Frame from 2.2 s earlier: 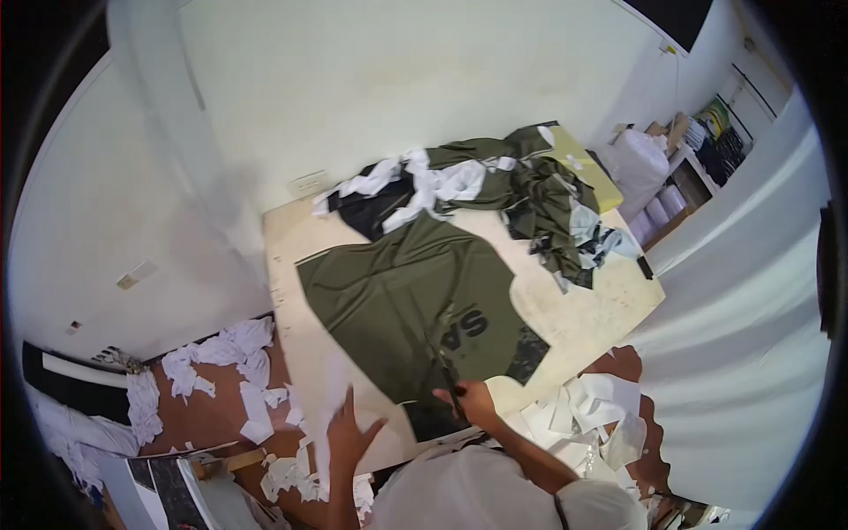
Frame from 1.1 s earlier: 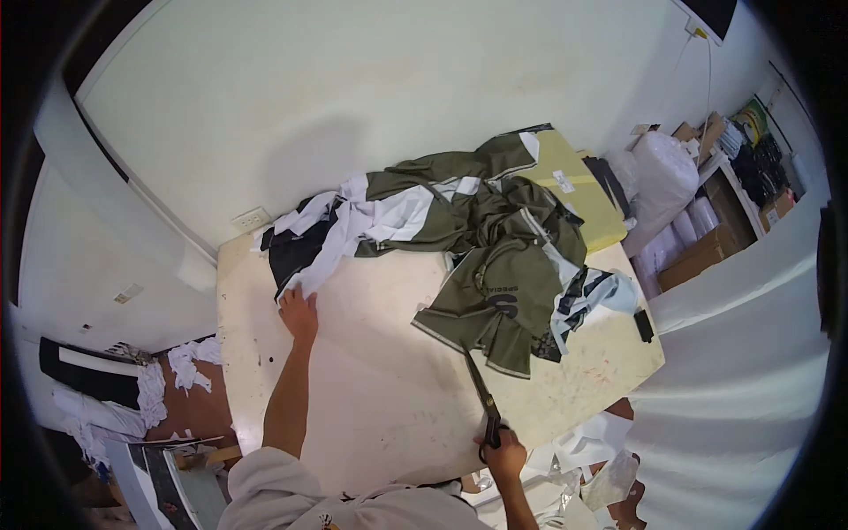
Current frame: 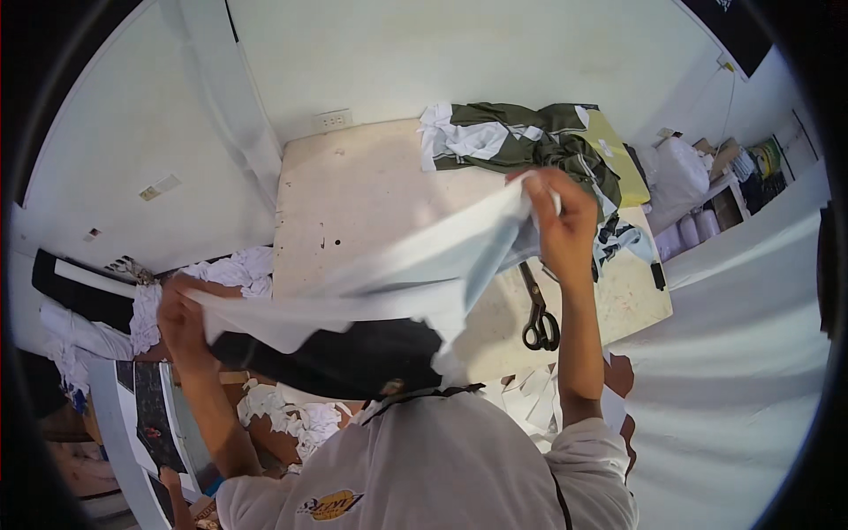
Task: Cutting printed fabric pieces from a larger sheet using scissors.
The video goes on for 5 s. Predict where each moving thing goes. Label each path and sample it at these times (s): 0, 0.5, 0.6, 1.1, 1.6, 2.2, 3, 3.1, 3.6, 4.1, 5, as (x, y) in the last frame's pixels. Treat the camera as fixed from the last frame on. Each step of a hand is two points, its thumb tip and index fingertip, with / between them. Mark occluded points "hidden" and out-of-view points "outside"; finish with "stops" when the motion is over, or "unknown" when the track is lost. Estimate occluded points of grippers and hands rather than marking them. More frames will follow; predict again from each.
large black-handled scissors: (537, 305) (537, 305) (537, 305) (537, 305) (537, 305) (537, 305) (537, 305) (537, 305) (554, 312) (552, 365) (471, 394)
black shirt panel with emblem and white border: (384, 311) (443, 231) (456, 230) (512, 219) (530, 191) (449, 204) (467, 259) (467, 259) (467, 259) (467, 259) (458, 259)
left hand: (191, 289)/(200, 297) (261, 238)/(253, 218) (274, 248)/(264, 209) (352, 200)/(344, 193) (295, 62)/(301, 47) (320, 205)/(310, 183) (388, 512)/(406, 483) (432, 413)/(437, 393) (433, 370)/(427, 344) (444, 386)/(434, 364) (450, 390)/(438, 369)
right hand: (529, 180)/(519, 184) (648, 132)/(634, 127) (656, 120)/(641, 117) (697, 133)/(690, 135) (733, 359)/(720, 341) (446, 355)/(449, 335) outside outside (549, 329)/(559, 307) (555, 400)/(558, 398) (476, 427)/(490, 429)

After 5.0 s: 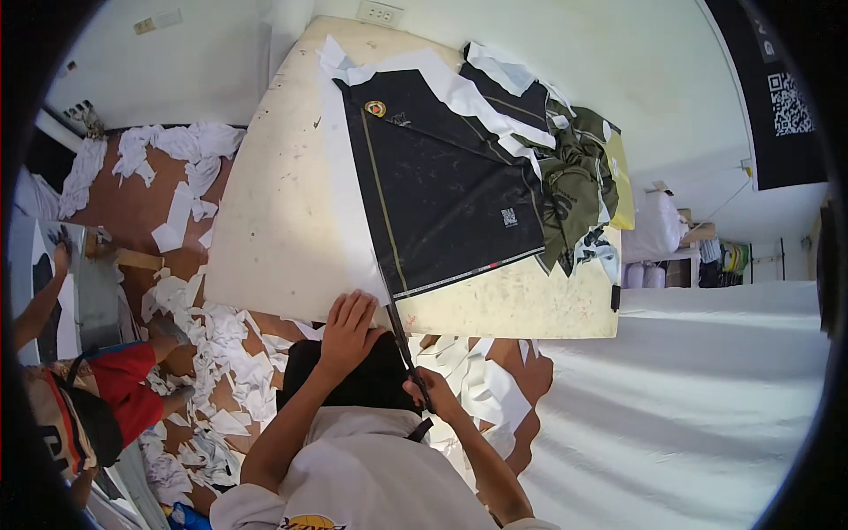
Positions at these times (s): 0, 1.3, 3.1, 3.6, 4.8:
large black-handled scissors: (403, 342) (389, 292) (465, 289) (490, 254) (414, 295)
left hand: (380, 330)/(375, 302) (380, 329)/(375, 310) (362, 331)/(366, 316) (330, 199)/(331, 170) (380, 312)/(372, 276)
right hand: (399, 382)/(412, 389) (381, 306)/(392, 323) (469, 323)/(485, 308) (492, 295)/(506, 287) (415, 320)/(429, 328)

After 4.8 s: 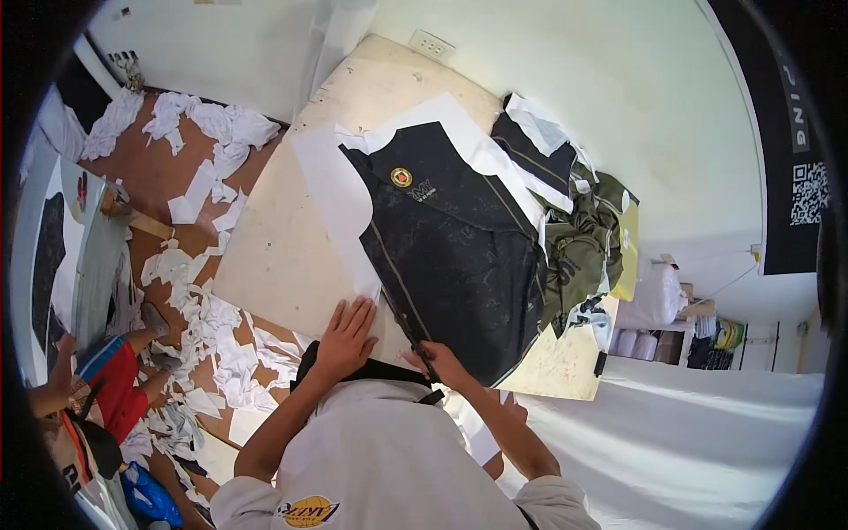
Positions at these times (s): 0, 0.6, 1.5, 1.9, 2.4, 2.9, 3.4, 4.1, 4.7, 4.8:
large black-handled scissors: (408, 331) (402, 321) (323, 298) (329, 294) (359, 306) (383, 298) (375, 280) (373, 235) (357, 220) (353, 218)
black shirt panel with emblem and white border: (450, 245) (450, 244) (435, 231) (435, 228) (433, 225) (434, 226) (428, 225) (418, 218) stops
left hand: (373, 341)/(373, 307) (364, 326)/(368, 298) (320, 258)/(325, 217) (318, 259)/(322, 216) (316, 265)/(327, 228) (313, 269)/(330, 243) (314, 273)/(330, 247) (316, 275)/(328, 249) stops
right hand: (404, 355)/(416, 364) (393, 342)/(408, 352) (298, 317)/(295, 340) (303, 313)/(303, 340) (340, 335)/(356, 358) (392, 332)/(396, 352) (372, 310)/(389, 323) (384, 269)/(404, 278) (362, 251)/(381, 258) (358, 247)/(376, 256)

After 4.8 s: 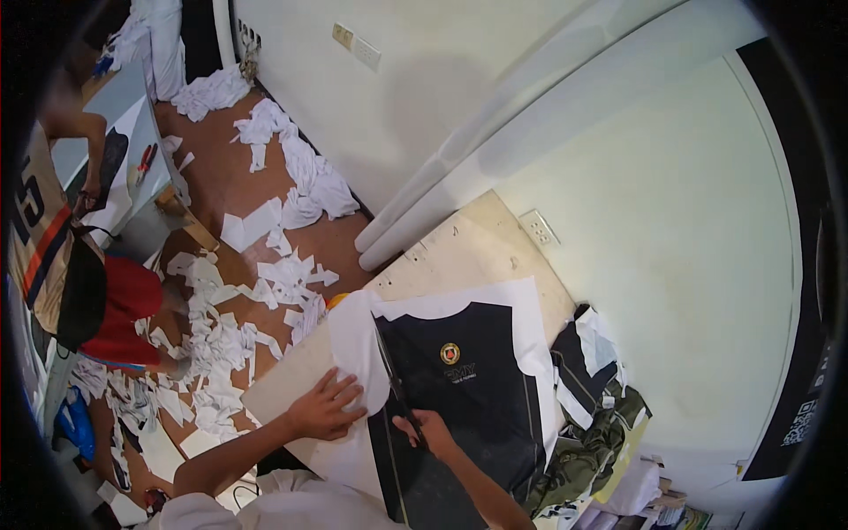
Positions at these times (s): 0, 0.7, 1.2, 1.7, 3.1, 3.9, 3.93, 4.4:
large black-handled scissors: (398, 388) (408, 407) (477, 497) (506, 432) outside (366, 506) (364, 505) (348, 502)
black shirt panel with emblem and white border: (457, 411) (458, 417) (451, 427) (409, 439) (437, 442) (447, 435) (447, 437) (431, 444)
left hand: (346, 427)/(363, 413) (329, 415)/(340, 396) (374, 451)/(390, 426) (392, 357)/(411, 329) (338, 456)/(354, 443) (370, 449)/(386, 434) (356, 455)/(371, 440) (317, 463)/(329, 454)
right hand: (392, 418)/(404, 431) (383, 443)/(391, 449) (458, 500)/(459, 498) (480, 462)/(496, 457) outside outside outside outside

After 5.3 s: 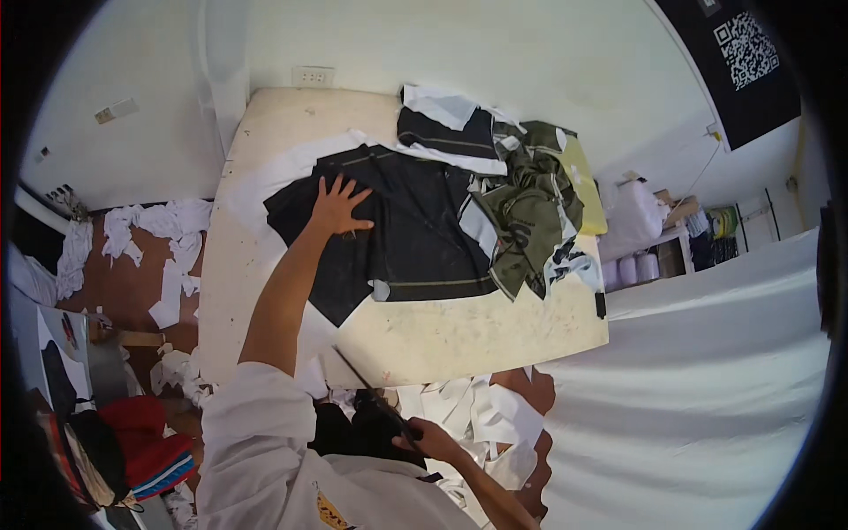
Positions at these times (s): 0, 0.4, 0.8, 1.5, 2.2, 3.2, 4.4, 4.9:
large black-handled scissors: (382, 401) (369, 381) (361, 378) (362, 372) (382, 367) (378, 359) (359, 350) (350, 349)
black shirt panel with emblem and white border: (384, 225) (376, 231) (369, 235) (361, 234) (360, 236) stops
left hand: (371, 229)/(367, 191) (370, 234)/(365, 195) (360, 229)/(354, 201) (321, 352)/(314, 347) stops
right hand: (392, 440)/(407, 437) (379, 414)/(393, 417) (377, 414)/(397, 416) (381, 406)/(396, 408) (400, 397)/(414, 400) (394, 386)/(410, 390) (371, 376)/(395, 380) (361, 373)/(385, 381)

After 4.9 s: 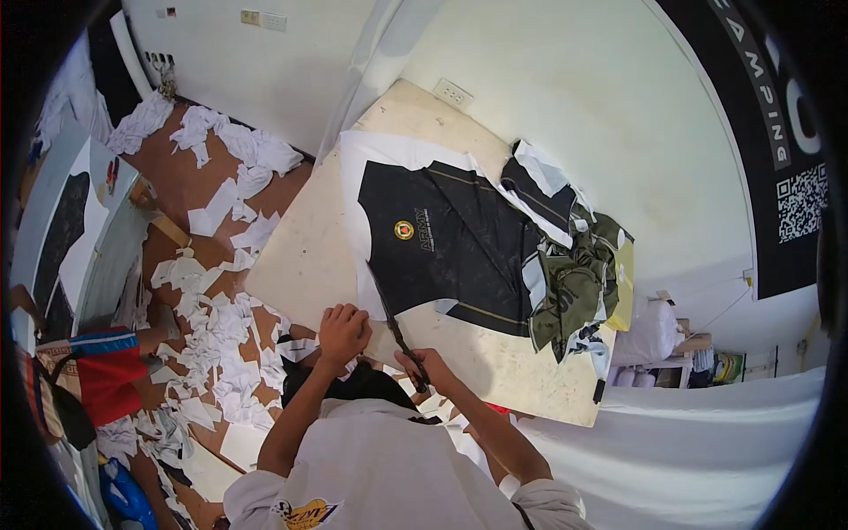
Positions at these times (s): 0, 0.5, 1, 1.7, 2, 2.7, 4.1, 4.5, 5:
large black-handled scissors: (395, 329) (393, 324) (384, 334) (360, 339) (362, 331) (360, 332) (380, 324) (383, 310) (391, 292)
left hand: (364, 324)/(365, 318) (365, 324)/(363, 319) (351, 296)/(357, 275) (350, 306)/(358, 285) (351, 305)/(357, 284) stops
right hand: (395, 353)/(410, 370) (390, 345)/(404, 364) (380, 361)/(389, 382) (346, 358)/(346, 382) (346, 350)/(349, 374) (345, 352)/(350, 376) (372, 343)/(387, 364) (378, 330)/(394, 347) (390, 313)/(408, 327)

